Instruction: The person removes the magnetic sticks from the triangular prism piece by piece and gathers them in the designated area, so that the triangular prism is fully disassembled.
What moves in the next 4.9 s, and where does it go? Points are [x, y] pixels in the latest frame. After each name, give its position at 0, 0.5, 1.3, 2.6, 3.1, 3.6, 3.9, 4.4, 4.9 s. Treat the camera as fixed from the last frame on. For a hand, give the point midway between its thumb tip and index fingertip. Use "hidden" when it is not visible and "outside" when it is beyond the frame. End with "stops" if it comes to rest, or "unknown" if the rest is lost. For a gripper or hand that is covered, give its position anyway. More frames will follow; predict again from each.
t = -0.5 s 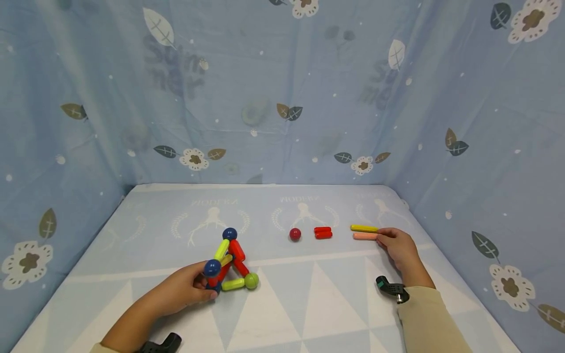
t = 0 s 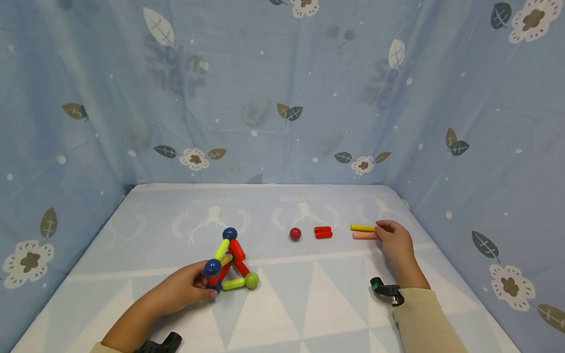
short red magnetic stick: [237, 250] [237, 250] [237, 250] [248, 246] [267, 239] [290, 234] [302, 233] [321, 239] [325, 240]
right hand: [373, 225] [303, 234] [238, 254] [244, 249] [264, 240] [289, 234] [304, 232] [320, 237] [327, 238]

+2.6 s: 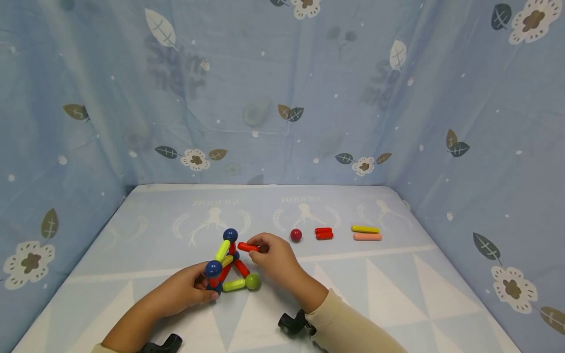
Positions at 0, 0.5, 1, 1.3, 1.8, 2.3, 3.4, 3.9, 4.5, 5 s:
short red magnetic stick: [249, 247] [268, 240] [291, 235] [303, 234] [322, 240] [326, 241] hidden [328, 242] stops
green magnetic ball: [252, 281] [252, 281] [252, 281] [252, 281] [252, 281] [252, 281] [252, 281] [252, 281] [256, 269] [263, 257]
short lime magnetic stick: [234, 285] [234, 285] [234, 285] [234, 285] [234, 285] [234, 285] [234, 285] [234, 285] [239, 279] [247, 269]
short red magnetic stick: [243, 269] [243, 269] [243, 269] [243, 269] [243, 269] [243, 269] [243, 269] [243, 269] [244, 262] [251, 255]
left hand: [216, 287] [217, 287] [217, 287] [217, 287] [218, 286] [218, 286] [217, 287] [217, 287] [216, 288] [206, 266]
right hand: [245, 250] [265, 241] [290, 235] [305, 233] [321, 238] [328, 239] [304, 239] [252, 271] [249, 272] [255, 257]

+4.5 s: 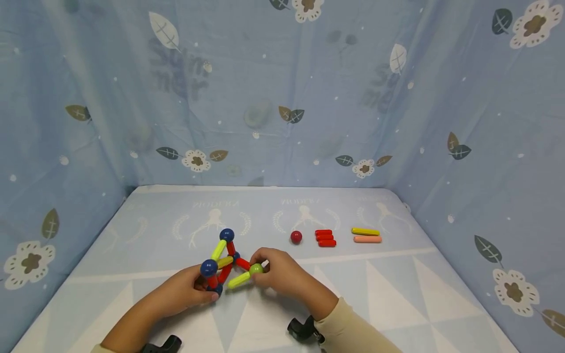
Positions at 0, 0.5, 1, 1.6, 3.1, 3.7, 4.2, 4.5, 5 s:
green magnetic ball: [256, 271] [263, 259] [261, 263] [262, 263] [285, 231] [286, 232] [282, 241] stops
short lime magnetic stick: [239, 280] [247, 270] [245, 274] [248, 274] [252, 280] stops
blue magnetic ball: [217, 288] [221, 284] [229, 283] [231, 282] [236, 287] stops
left hand: [215, 289] [206, 267] [198, 271] [199, 274] [200, 284] [203, 273] stops
right hand: [249, 273] [255, 259] [251, 266] [252, 266] [278, 231] [281, 232] [277, 241] [277, 240] [284, 233]

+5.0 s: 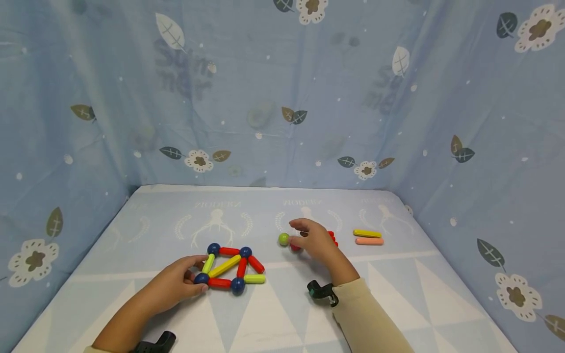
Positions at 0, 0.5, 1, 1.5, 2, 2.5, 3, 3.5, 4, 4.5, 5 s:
short lime magnetic stick: [254, 279] [254, 279] [254, 281] [255, 284] [254, 275] [258, 278] [293, 258] [323, 251] [332, 255] stops
right hand: [286, 232] [256, 277] [254, 286] [253, 288] [250, 278] [253, 281] [288, 260] [321, 251] [332, 254] [334, 252] [330, 244]

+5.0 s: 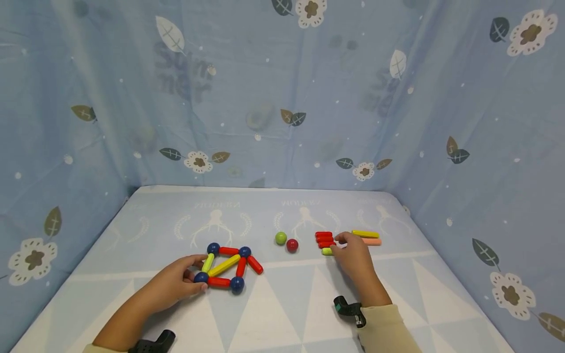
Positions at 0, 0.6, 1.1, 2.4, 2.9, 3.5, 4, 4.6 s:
short red magnetic stick: [255, 265] [255, 265] [254, 262] [260, 260] [264, 252] [306, 222] [321, 221] [324, 227]
right hand: [329, 244] [261, 261] [248, 263] [255, 262] [262, 253] [304, 220] [324, 219] [327, 223]

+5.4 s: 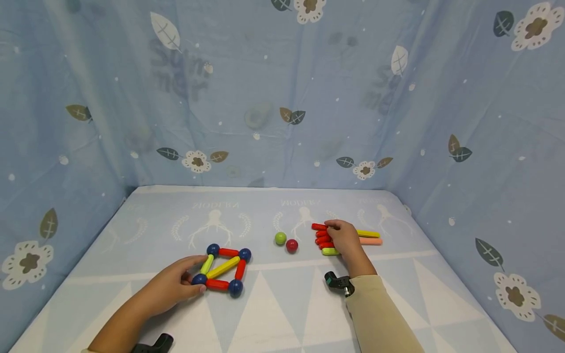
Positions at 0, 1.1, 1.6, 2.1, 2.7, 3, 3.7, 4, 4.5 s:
blue magnetic ball: [236, 287] [239, 287] [244, 288] [250, 279] [252, 273] [252, 272] [261, 258] [281, 232] [294, 227]
right hand: [324, 225] [249, 259] [236, 294] [240, 284] [241, 276] [244, 277] [249, 260] [272, 232] [286, 223]

